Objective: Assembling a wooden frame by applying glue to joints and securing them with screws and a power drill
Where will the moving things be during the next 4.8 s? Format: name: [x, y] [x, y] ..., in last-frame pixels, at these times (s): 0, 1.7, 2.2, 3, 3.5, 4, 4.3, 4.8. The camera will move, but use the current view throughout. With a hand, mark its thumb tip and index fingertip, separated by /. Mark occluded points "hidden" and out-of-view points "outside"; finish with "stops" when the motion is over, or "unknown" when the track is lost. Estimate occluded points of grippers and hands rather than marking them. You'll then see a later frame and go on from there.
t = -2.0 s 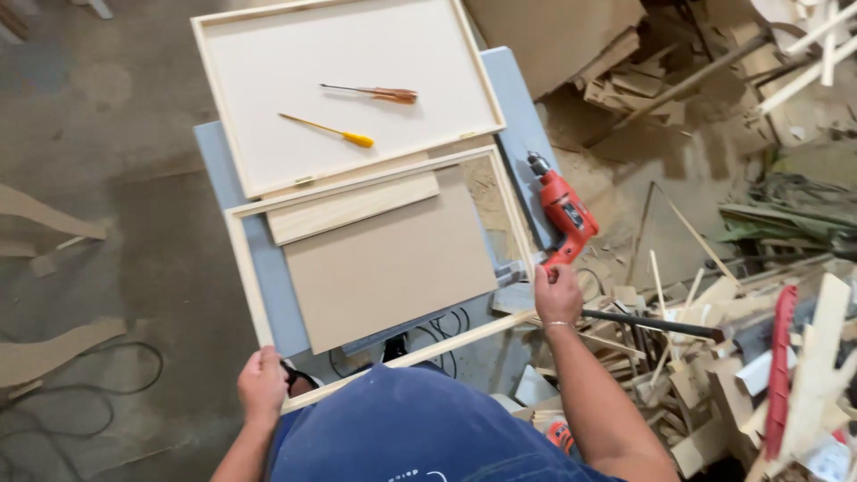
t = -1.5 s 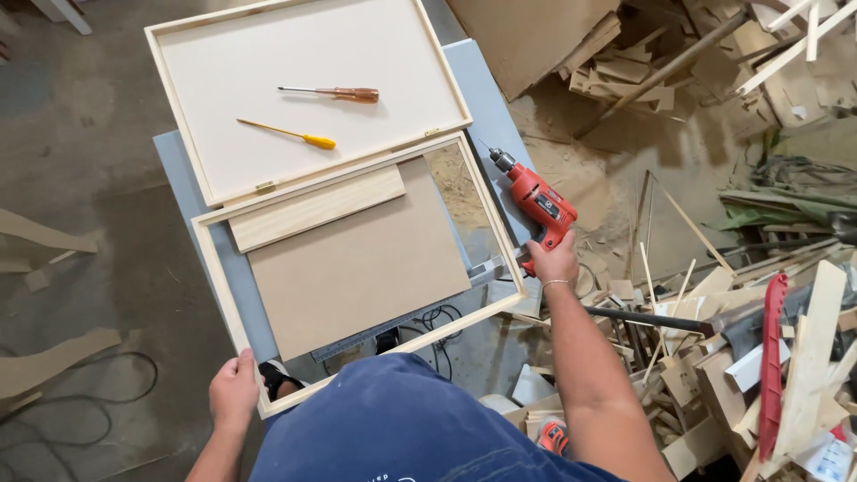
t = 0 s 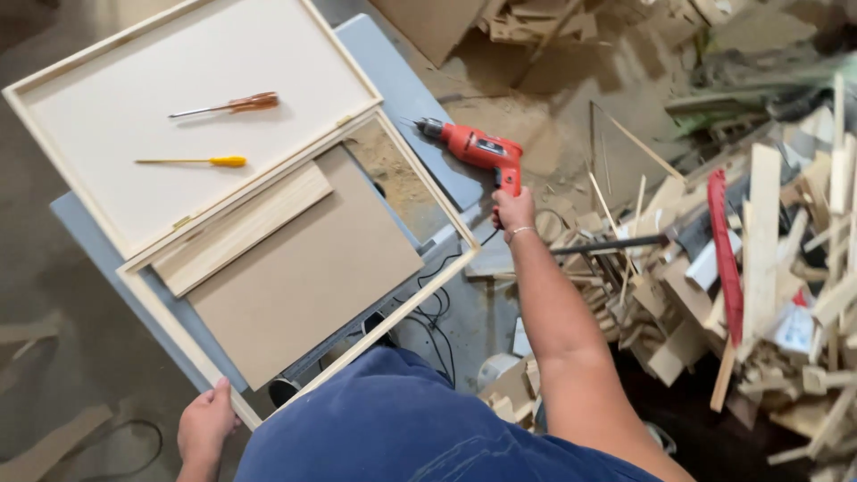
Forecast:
open rectangular wooden frame: [308, 264] hidden hidden [308, 242] [315, 265] [309, 278] [292, 279] [322, 280]
red power drill: [485, 150] [576, 464] [599, 432] [593, 435] stops
right hand: [495, 194]/[506, 193] [556, 473]/[547, 477] [573, 439]/[571, 447] [568, 442]/[569, 452] [535, 412]/[536, 416] [446, 402]/[448, 389] [367, 369]/[371, 369] [367, 361]/[373, 365]

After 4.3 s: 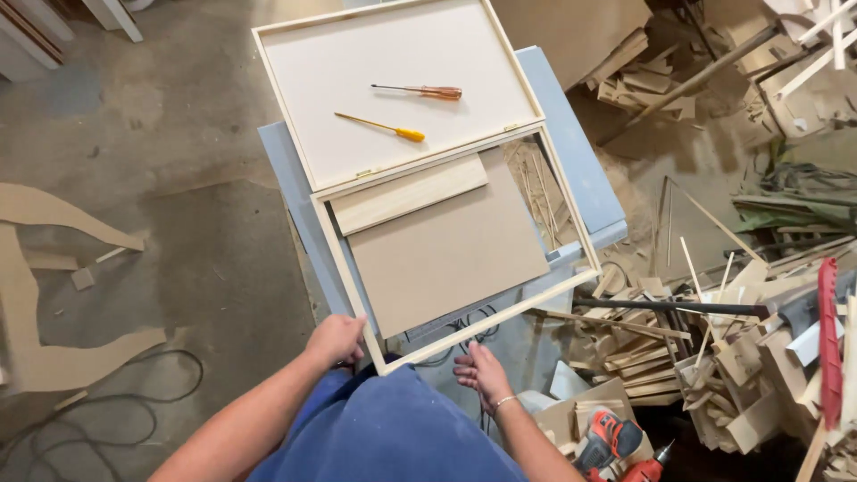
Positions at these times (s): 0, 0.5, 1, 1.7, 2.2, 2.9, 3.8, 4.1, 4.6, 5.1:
open rectangular wooden frame: [455, 241] [470, 252] [465, 245] [473, 240] [474, 236] [479, 239] [475, 228] [470, 208] [479, 222] [479, 222]
left hand: [368, 323]/[364, 345] [361, 321]/[347, 337] [337, 204]/[339, 190] [352, 178]/[362, 173] [331, 181]/[350, 169] [350, 181]/[371, 173] [349, 187]/[348, 177] [349, 185]/[362, 168] [359, 200]/[371, 180] [355, 205]/[371, 183]
right hand: [473, 347]/[468, 350] [471, 340]/[472, 347] [469, 343]/[468, 349] [471, 353]/[474, 359] [469, 352]/[470, 355] [474, 346]/[474, 349] [460, 321]/[488, 327] [385, 244]/[404, 238] [381, 239]/[403, 238] [363, 236]/[403, 225]

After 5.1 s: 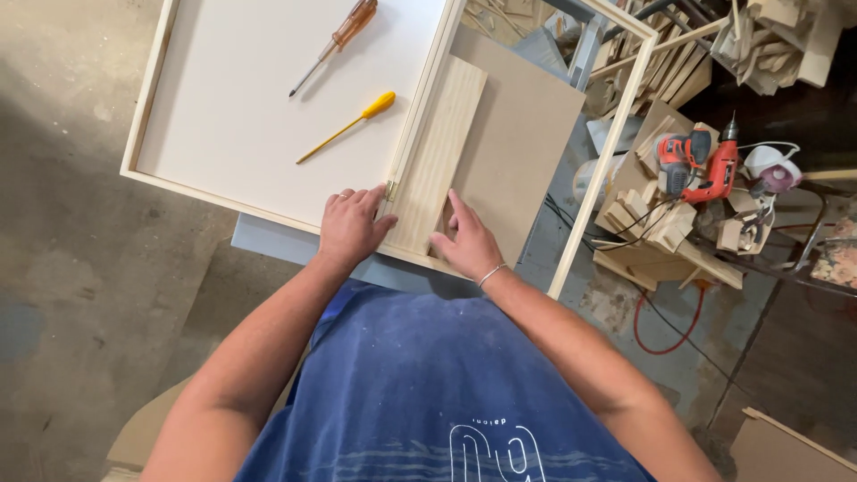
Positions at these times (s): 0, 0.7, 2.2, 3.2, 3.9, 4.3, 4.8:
right hand: [431, 241]/[448, 195] [404, 267]/[410, 253] stops

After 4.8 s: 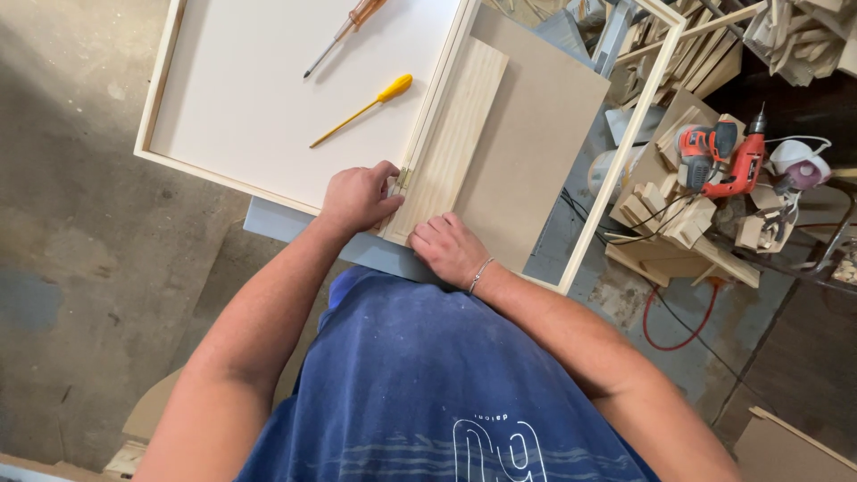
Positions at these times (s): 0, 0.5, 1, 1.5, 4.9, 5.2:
open rectangular wooden frame: [530, 119] [529, 121] [527, 122] [517, 108] hidden [445, 108]
left hand: [396, 202]/[393, 176] [396, 202]/[395, 176] [397, 203]/[391, 183] [397, 209]/[383, 196] outside outside
right hand: [410, 251]/[418, 241] [410, 253]/[415, 239] [421, 194]/[410, 174] [425, 201]/[407, 180] unknown

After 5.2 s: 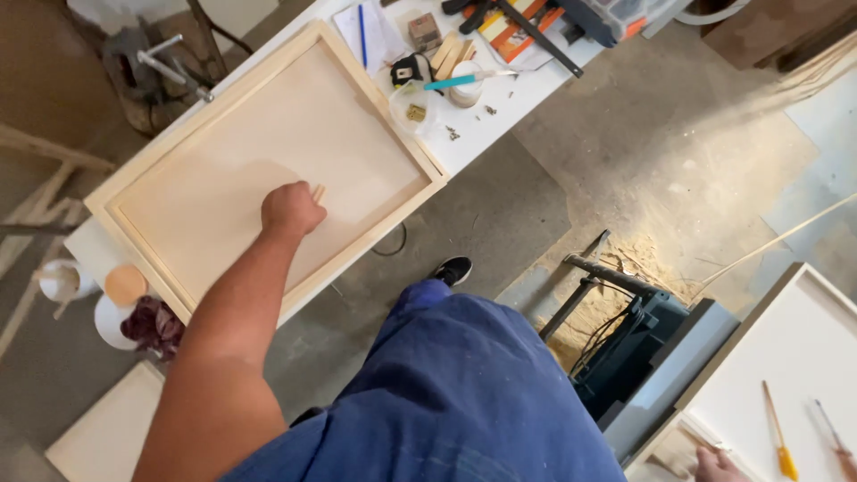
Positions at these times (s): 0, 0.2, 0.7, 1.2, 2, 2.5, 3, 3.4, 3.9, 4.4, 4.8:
open rectangular wooden frame: [676, 455] outside outside outside stops
small wooden shim: [316, 193] [313, 194] [489, 258] [677, 383] outside outside outside outside hidden hidden hidden
small wooden shim: [320, 197] [316, 198] [488, 268] [686, 398] [743, 454] [740, 449] [740, 474] [732, 469] outside outside [733, 477]
left hand: [315, 213]/[308, 206] [312, 205]/[306, 203] [483, 268]/[482, 267] [681, 392]/[682, 391] [738, 451]/[733, 444] [735, 445]/[725, 435] [731, 461]/[727, 458] [733, 471]/[732, 466] outside outside [675, 412]/[650, 402]
right hand: [695, 469]/[701, 457] [704, 451]/[705, 456] [693, 451]/[708, 445] [703, 459]/[723, 456] outside outside outside outside outside outside outside

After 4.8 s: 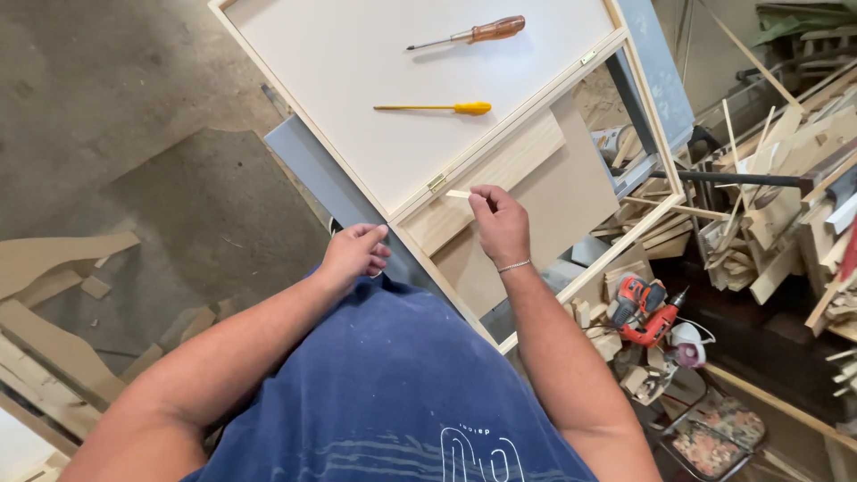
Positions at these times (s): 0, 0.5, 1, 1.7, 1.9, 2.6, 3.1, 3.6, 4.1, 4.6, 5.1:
small wooden shim: [461, 194] [461, 175] [454, 175] stops
left hand: [386, 229]/[382, 234] [392, 223]/[393, 231] [393, 225]/[396, 235] [390, 221]/[377, 227] [398, 213]/[396, 211] [415, 206]/[411, 206] [421, 203]/[411, 204] [420, 202]/[413, 202] [424, 207]/[421, 194] [431, 205]/[424, 189] [423, 205]/[420, 191]
right hand: [476, 198]/[473, 191] [465, 179]/[467, 173] [456, 179]/[460, 173] [451, 187]/[459, 169] [450, 185]/[457, 168] [472, 185]/[475, 167] [453, 184]/[459, 154] [459, 169]/[459, 158] stops

